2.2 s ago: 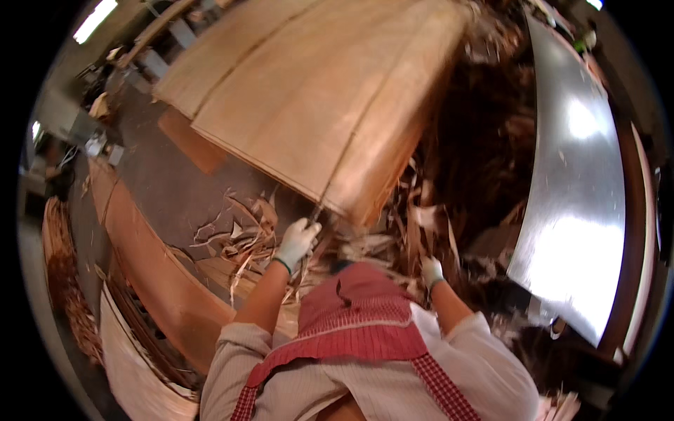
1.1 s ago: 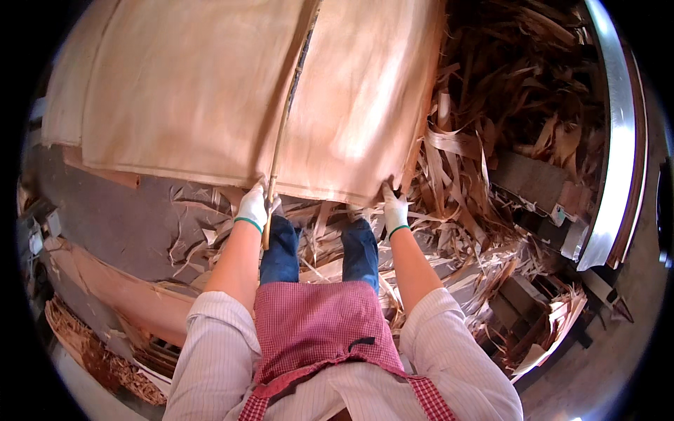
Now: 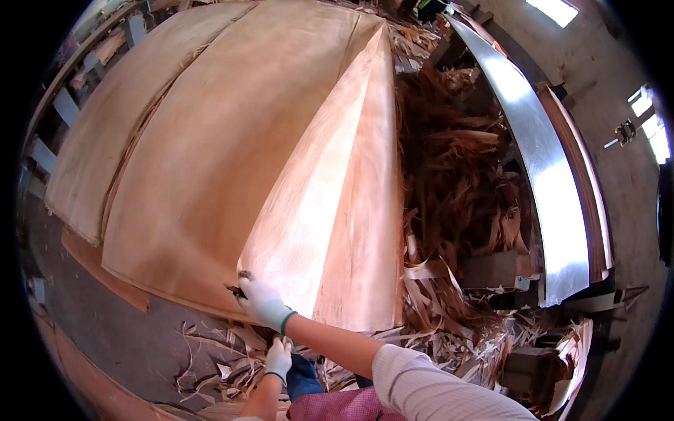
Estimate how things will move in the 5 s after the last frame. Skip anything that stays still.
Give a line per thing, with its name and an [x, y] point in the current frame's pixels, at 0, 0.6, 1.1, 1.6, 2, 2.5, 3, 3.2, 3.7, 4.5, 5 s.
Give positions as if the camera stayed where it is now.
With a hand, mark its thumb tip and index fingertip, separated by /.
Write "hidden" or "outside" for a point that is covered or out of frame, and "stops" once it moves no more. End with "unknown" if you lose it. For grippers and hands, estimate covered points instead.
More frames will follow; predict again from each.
long thin bamboo stick: [349, 46] [317, 222] [300, 386] [355, 348] [504, 395] [560, 370] [582, 328] [580, 322] [575, 310] [569, 295] [571, 288]
large pale veneer sheet: [274, 158] [142, 166] [155, 188] [182, 182] [526, 375] [612, 282] [606, 214] [610, 228] [607, 224] [587, 225] [595, 239]
small black knife: [236, 290] [237, 304] [357, 293] [366, 296] [546, 356] [596, 325] [606, 280] [608, 279] [606, 265] [581, 276] hidden
left hand: [288, 344]/[283, 344] [302, 345]/[302, 344] [301, 352]/[301, 357] [342, 390]/[344, 374] [206, 412]/[225, 399] [333, 339]/[343, 326] [508, 248]/[503, 243] [547, 272]/[544, 266] [550, 277]/[546, 273] [552, 289]/[551, 290] [559, 280]/[559, 272]
right hand: [239, 299]/[243, 290] [230, 311]/[239, 302] [339, 294]/[344, 291] [353, 299]/[352, 294] [537, 358]/[535, 360] [590, 325]/[589, 328] [603, 282]/[603, 286] [605, 280]/[605, 283] [605, 267]/[605, 268] [579, 277]/[580, 277] [580, 297]/[581, 298]

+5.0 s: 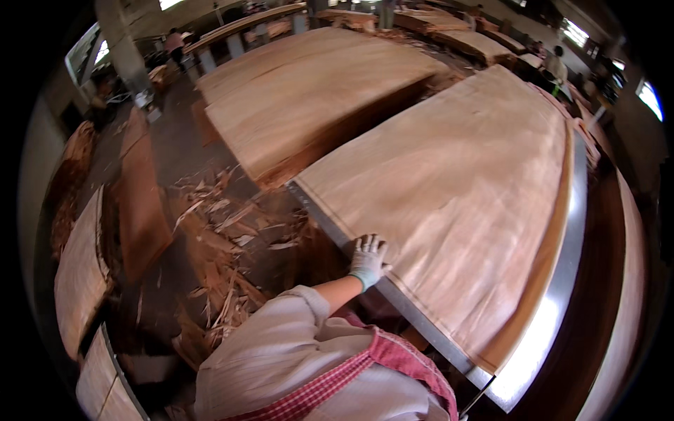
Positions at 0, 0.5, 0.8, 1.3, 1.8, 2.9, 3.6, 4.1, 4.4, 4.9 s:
long thin bamboo stick: [479, 395] [548, 337] [561, 285] [471, 219] [518, 199] stops
large pale veneer sheet: [453, 200] [486, 211] [479, 170] stops
small black knife: hidden hidden hidden [413, 291] outside hidden [221, 290] [312, 175] [314, 139] [348, 161]
reddish veneer piece: hidden hidden hidden outside outside hidden [403, 273] [397, 173] [358, 149] [369, 131]
left hand: [390, 266]/[386, 242] [383, 263]/[380, 238] [384, 263]/[382, 238] [402, 287]/[402, 295] [370, 312]/[367, 314] [323, 383]/[324, 379] [205, 255]/[215, 255] [229, 183]/[242, 170] [291, 128]/[307, 135] [345, 90]/[349, 93]
right hand: [467, 407]/[470, 412] outside [507, 377]/[510, 376] [412, 299]/[417, 296] outside unknown

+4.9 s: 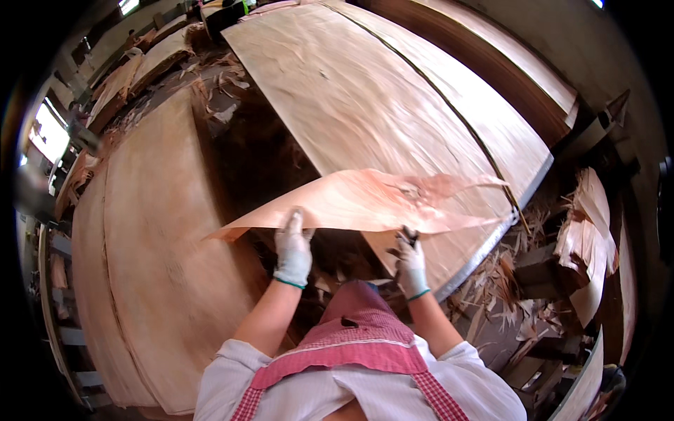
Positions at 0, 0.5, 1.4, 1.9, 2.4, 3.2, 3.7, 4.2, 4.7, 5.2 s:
small black knife: [408, 238] [397, 193] [309, 14] [328, 108] [351, 104] [339, 93] [275, 71] [318, 107] [328, 91] [275, 68]
reddish veneer piece: [353, 202] [330, 159] [325, 70] [309, 98] [314, 99] [312, 104] [318, 117] stops
left hand: [293, 214]/[297, 209] [274, 131]/[281, 130] [290, 20]/[294, 22] [283, 70]/[283, 76] [286, 72]/[286, 79] [276, 70]/[277, 64] [271, 69]/[274, 63] [291, 74]/[294, 68] [281, 67]/[280, 60] [275, 70]/[275, 61]
right hand: [396, 238]/[400, 229] [402, 170]/[402, 167] [306, 17]/[313, 2] [332, 98]/[330, 102] [350, 98]/[351, 100] [333, 93]/[338, 97] [277, 75]/[281, 76] [325, 107]/[329, 106] [328, 91]/[330, 91] [281, 66]/[284, 67]

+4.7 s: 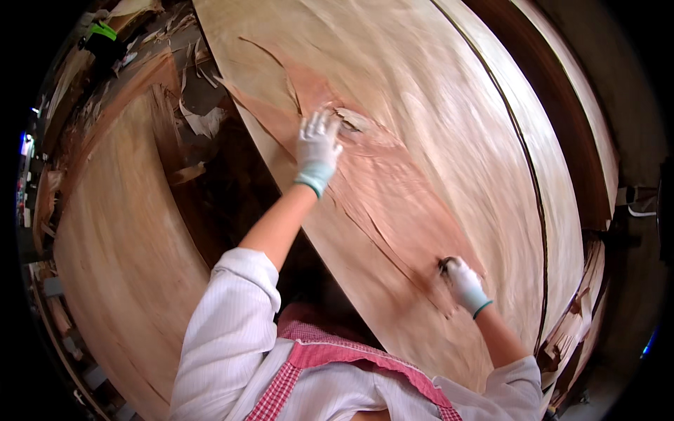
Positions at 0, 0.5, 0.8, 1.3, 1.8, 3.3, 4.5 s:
small black knife: [443, 265] [326, 143] [428, 207] [474, 315] [499, 274] [496, 311] [506, 297]
left hand: [341, 147]/[339, 124] [325, 146]/[324, 118] [354, 166]/[359, 145] [375, 186]/[381, 168] [378, 189]/[376, 177] [365, 262]/[369, 262] [238, 193]/[238, 190]
right hand: [445, 270]/[446, 263] [342, 144]/[347, 144] [434, 213]/[441, 212] [473, 310]/[478, 309] [495, 274]/[499, 272] [482, 305]/[479, 304] [519, 277]/[509, 273]

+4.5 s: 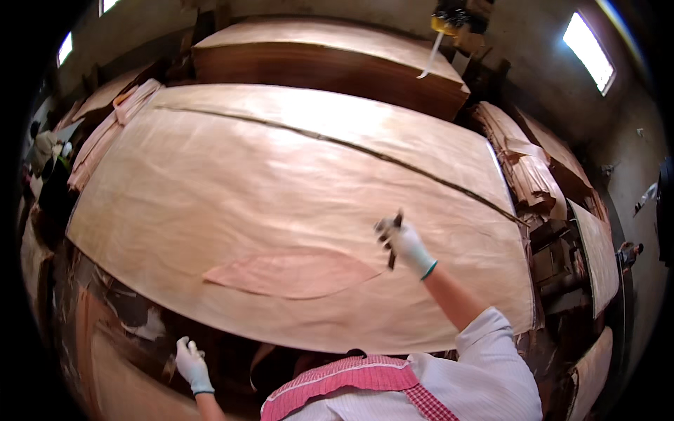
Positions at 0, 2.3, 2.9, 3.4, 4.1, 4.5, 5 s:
small black knife: [395, 240] [378, 217] [244, 339] [243, 314] [299, 311] [297, 323] [334, 296]
white paper tape strip: [432, 56] [355, 191] [202, 312] [210, 287] [277, 305] [282, 312] [321, 271]
left hand: [190, 342]/[190, 340] [346, 200]/[340, 178] [193, 290]/[195, 291] [207, 262]/[202, 255] [272, 312]/[276, 294] [282, 307]/[285, 308] [322, 245]/[322, 239]
right hand: [385, 220]/[378, 227] [361, 210]/[356, 213] [238, 338]/[243, 342] [231, 314]/[234, 318] [294, 316]/[301, 317] [288, 319]/[292, 320] [324, 291]/[323, 297]

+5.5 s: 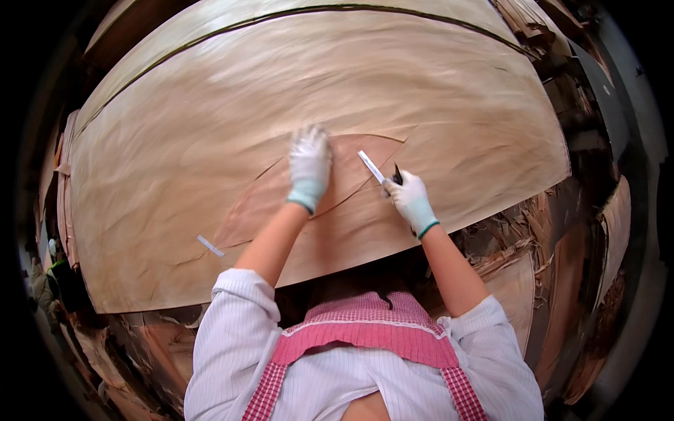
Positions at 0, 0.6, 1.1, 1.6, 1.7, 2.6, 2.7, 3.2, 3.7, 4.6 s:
small black knife: [397, 177] [414, 145] [312, 144] [357, 161] [345, 160] [317, 142] [315, 142] [296, 149] [307, 154] [415, 192]
white paper tape strip: [372, 167] [333, 160] [301, 156] [301, 159] [301, 159] [293, 153] [292, 153] [277, 159] [283, 152] [287, 159]
left hand: [339, 158]/[332, 136] [404, 166]/[401, 142] [286, 168]/[265, 143] [237, 205]/[224, 190] [240, 208]/[228, 195] [276, 193]/[269, 182] [276, 193]/[269, 182] [267, 162]/[263, 147] [288, 145]/[285, 140] [238, 166]/[241, 156]
right hand: [383, 181]/[389, 188] [415, 145]/[422, 146] [310, 151]/[314, 152] [337, 166]/[344, 168] [329, 161]/[337, 162] [299, 148]/[307, 152] [299, 148]/[306, 151] [286, 156]/[296, 155] [290, 156]/[297, 159] [403, 191]/[409, 200]

